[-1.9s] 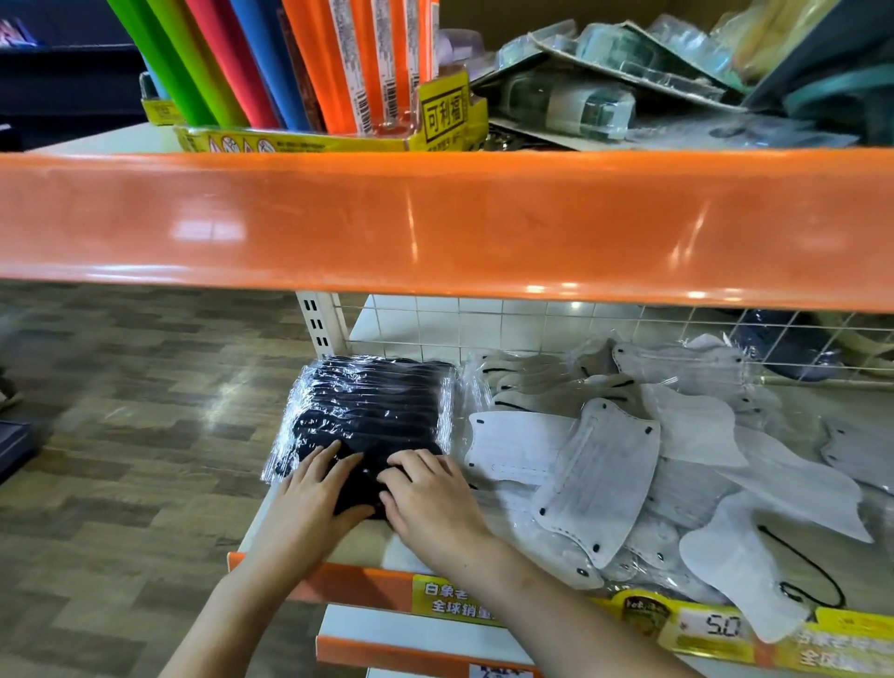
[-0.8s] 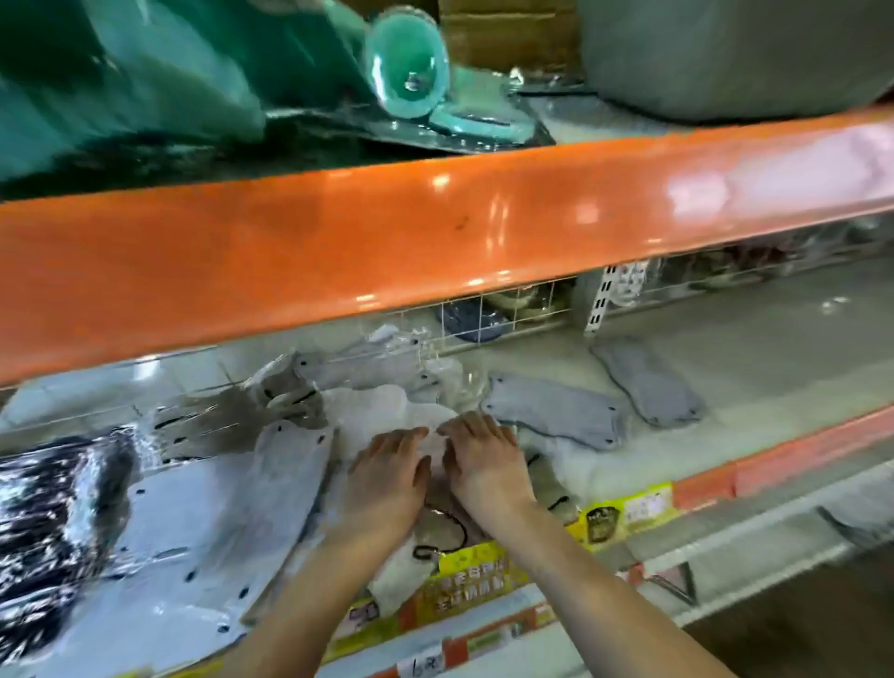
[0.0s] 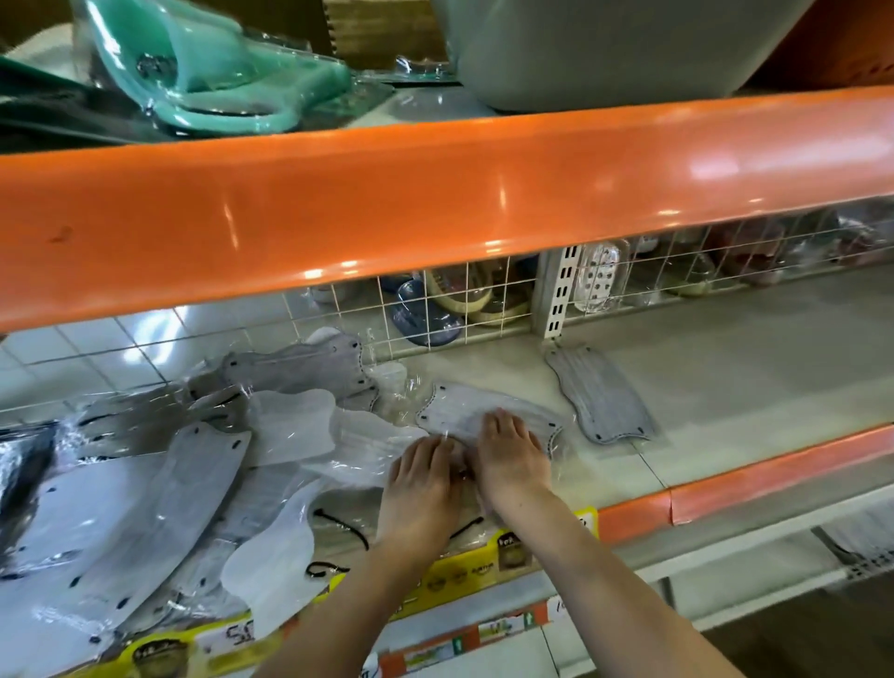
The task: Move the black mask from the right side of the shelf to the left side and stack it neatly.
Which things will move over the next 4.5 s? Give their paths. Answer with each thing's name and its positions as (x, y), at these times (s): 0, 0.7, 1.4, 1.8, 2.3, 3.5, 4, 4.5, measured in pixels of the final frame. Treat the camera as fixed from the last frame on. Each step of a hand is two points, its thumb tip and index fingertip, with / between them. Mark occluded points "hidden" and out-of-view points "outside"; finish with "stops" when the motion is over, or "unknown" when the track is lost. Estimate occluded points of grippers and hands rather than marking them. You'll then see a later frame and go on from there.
wrapped black mask with grey back: (486, 417) (483, 374) (398, 433) (331, 455) (248, 466) outside outside outside
left hand: (454, 480)/(449, 468) (454, 454)/(443, 440) (375, 438)/(371, 429) (313, 477)/(324, 464) (181, 465)/(146, 434) outside outside outside
right hand: (482, 440)/(489, 402) (510, 406)/(500, 369) (458, 414)/(449, 416) (361, 493)/(370, 461) (326, 527)/(291, 471) outside outside outside

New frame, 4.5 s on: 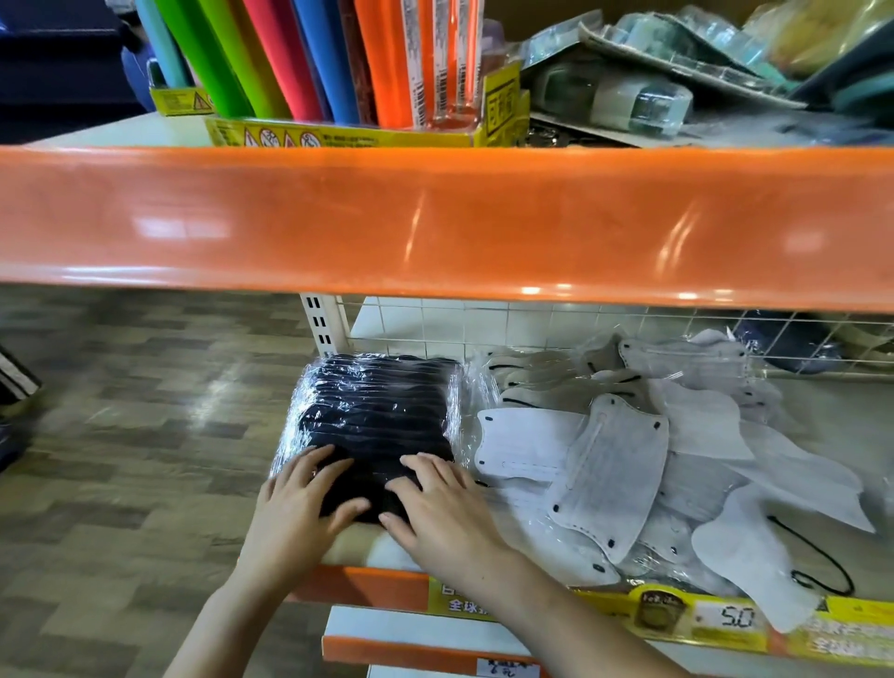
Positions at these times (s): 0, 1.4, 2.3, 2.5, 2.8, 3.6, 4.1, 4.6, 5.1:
wrapped white mask with black loops: (754, 559) (754, 559) (754, 559) (754, 559) (754, 559) (799, 547) (803, 567) (792, 533) (801, 524)
wrapped white mask: (803, 475) (803, 475) (803, 475) (803, 475) (803, 475) outside outside stops
left hand: (370, 488)/(346, 471) (501, 453)/(493, 440) (817, 534)/(770, 510) (834, 526)/(776, 489) (778, 506)/(749, 487) (748, 491)/(745, 447) (759, 501)/(753, 447) (746, 471)/(735, 466) (702, 509)/(698, 479)
right hand: (384, 515)/(391, 500) (520, 473)/(512, 466) (821, 525)/(801, 480) (809, 511)/(817, 484) (825, 497)/(828, 490) outside (805, 518)/(772, 453) (799, 501)/(799, 473) (828, 506)/(797, 495)

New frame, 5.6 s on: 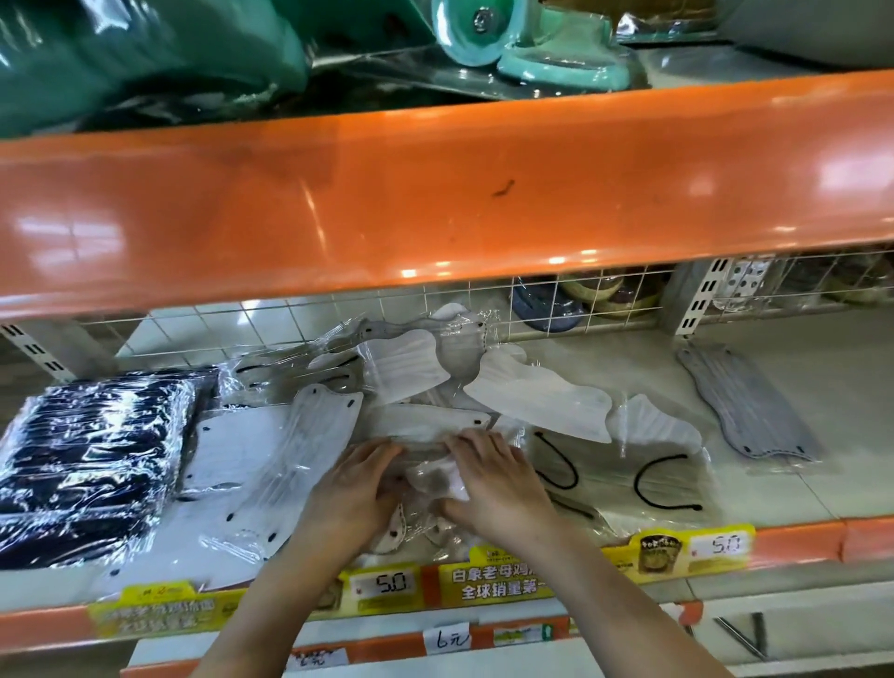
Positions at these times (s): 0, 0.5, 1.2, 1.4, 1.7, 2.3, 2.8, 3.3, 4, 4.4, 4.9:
wrapped black mask with grey back: hidden hidden hidden (438, 482) (402, 443) (426, 415) (409, 407) (388, 414) (236, 441) (59, 520) (19, 553)
wrapped white mask with black loops: (444, 479) (466, 461) (469, 441) (478, 423) (494, 411) hidden hidden (539, 444) stops
wrapped grey mask with black loops: (426, 422) (426, 422) (426, 422) (426, 422) (446, 470) (460, 455) (447, 458) (417, 444) (425, 427) stops
left hand: (413, 471)/(404, 430) (459, 517)/(422, 430) (472, 510)/(443, 445) (438, 448)/(434, 447) (396, 418)/(403, 421) (424, 378)/(447, 369) (336, 377)/(351, 362) (344, 424)/(354, 419) (193, 467)/(233, 445) (35, 519)/(72, 489) outside/(28, 562)
right hand: (433, 496)/(442, 431) (470, 432)/(484, 411) (485, 443)/(485, 437) (505, 412)/(510, 433) (502, 412)/(505, 417) (462, 460)/(475, 424) (459, 416)/(495, 383) (451, 450)/(431, 392) (301, 463)/(289, 436) (144, 518)/(117, 486) (76, 582)/(60, 562)

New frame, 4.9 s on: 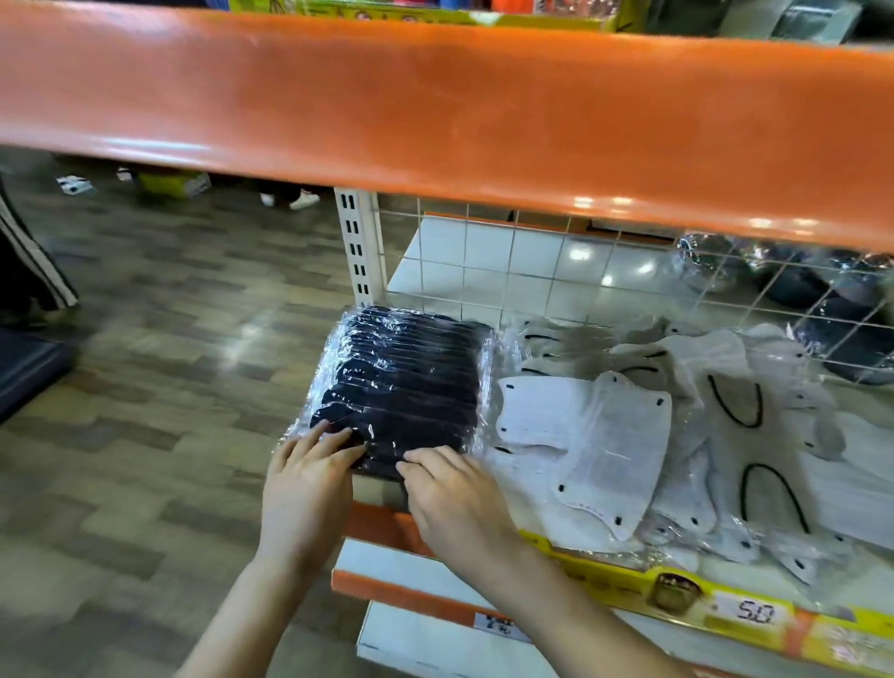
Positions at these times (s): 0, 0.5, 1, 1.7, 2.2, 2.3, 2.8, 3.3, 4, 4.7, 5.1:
wrapped black mask with grey back: (380, 456) (390, 459) (397, 450) (356, 457) stops
wrapped black mask with grey back: hidden hidden hidden hidden hidden hidden hidden hidden (679, 493) (653, 419) (645, 429)
wrapped grey mask with black loops: (615, 454) (615, 454) (615, 454) (615, 454) (615, 454) (601, 428) (645, 417) (608, 406) (625, 396) stops
left hand: (339, 474)/(356, 461) (404, 480)/(388, 418) (388, 473)/(372, 434) (635, 505)/(646, 478) (690, 554)/(663, 491) (681, 539)/(663, 480) (580, 405)/(597, 416) (552, 414)/(539, 384) (692, 547)/(665, 500) (646, 423)/(638, 461) (640, 401)/(652, 423)
right hand: (416, 496)/(402, 474) (423, 488)/(420, 472) (425, 482)/(422, 459) (680, 508)/(667, 481) (683, 485)/(699, 461) (683, 478)/(695, 449) (683, 465)/(711, 443) (631, 475)/(672, 431) (705, 492)/(751, 476) (697, 457)/(714, 420) (662, 459)/(673, 468)

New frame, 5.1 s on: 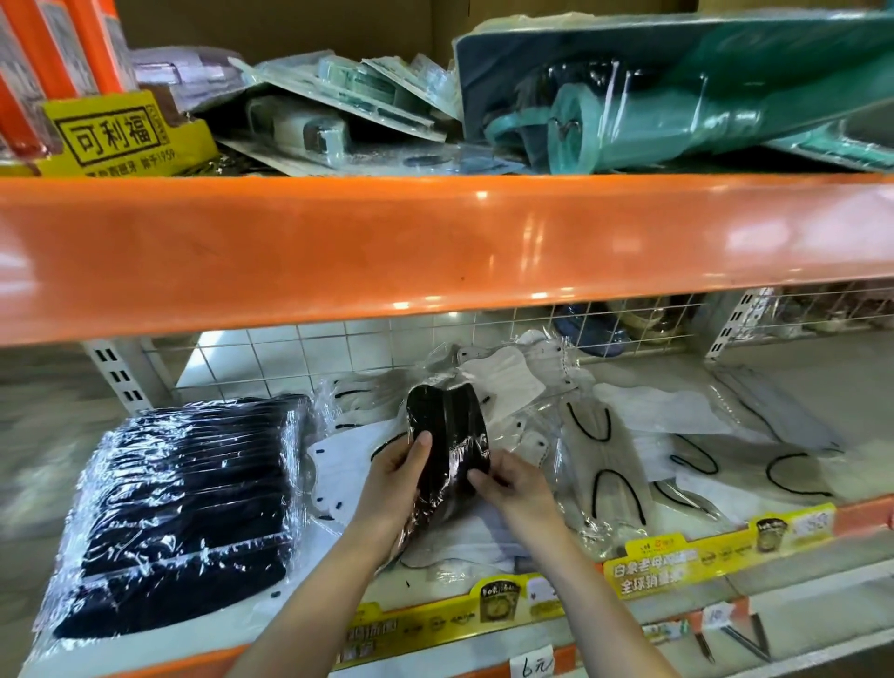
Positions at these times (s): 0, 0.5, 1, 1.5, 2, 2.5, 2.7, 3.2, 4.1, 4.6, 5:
wrapped black mask with grey back: (446, 454) (521, 457) (414, 439) (317, 508) (237, 560) (172, 598) (185, 597) (174, 598) (160, 611) stops
wrapped black mask with grey back: hidden hidden hidden hidden hidden hidden hidden hidden hidden (505, 531) (468, 499)
left hand: (429, 431)/(447, 448) (416, 472)/(440, 480) (380, 488)/(389, 463) (265, 528)/(274, 506) (225, 567)/(236, 554) (113, 650)/(130, 618) (116, 657)/(141, 620) (194, 641)/(165, 594) (394, 520)/(395, 492) (526, 569)/(488, 536) (471, 486)/(484, 500)
right hand: (471, 474)/(479, 480) (551, 445)/(547, 445) (466, 462)/(473, 433) (387, 515)/(356, 484) (290, 555)/(275, 547) (262, 594)/(230, 598) (270, 619)/(238, 609) (211, 620)/(226, 612) (408, 526)/(395, 507) (522, 529)/(541, 495) (519, 451)/(508, 456)

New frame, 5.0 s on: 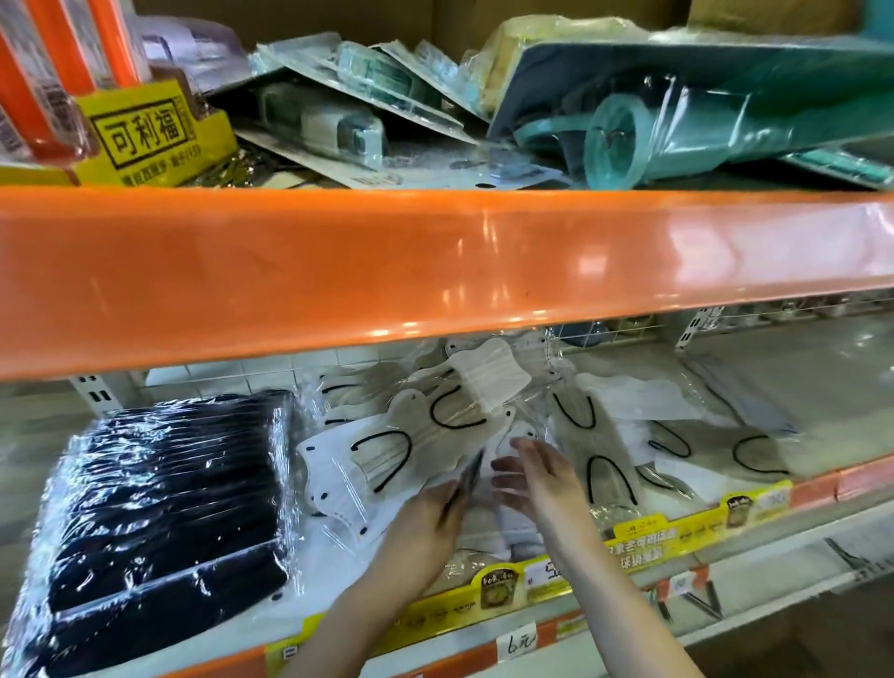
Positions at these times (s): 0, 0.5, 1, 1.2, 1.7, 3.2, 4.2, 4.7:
wrapped black mask with grey back: (465, 492) (421, 454) (465, 433) (448, 419) (372, 495) (183, 603) (207, 588) (147, 614)
left hand: (469, 480)/(480, 492) (402, 416)/(417, 435) (427, 445)/(432, 427) (404, 438)/(419, 412) (351, 457)/(336, 416) outside/(170, 605) (221, 558)/(207, 548) (438, 579)/(416, 550)
right hand: (514, 443)/(503, 449) (466, 463)/(475, 443) (484, 421)/(484, 415) (492, 422)/(502, 382) (434, 491)/(415, 458) (226, 632)/(222, 614) (227, 574)/(226, 566) (437, 513)/(440, 511)

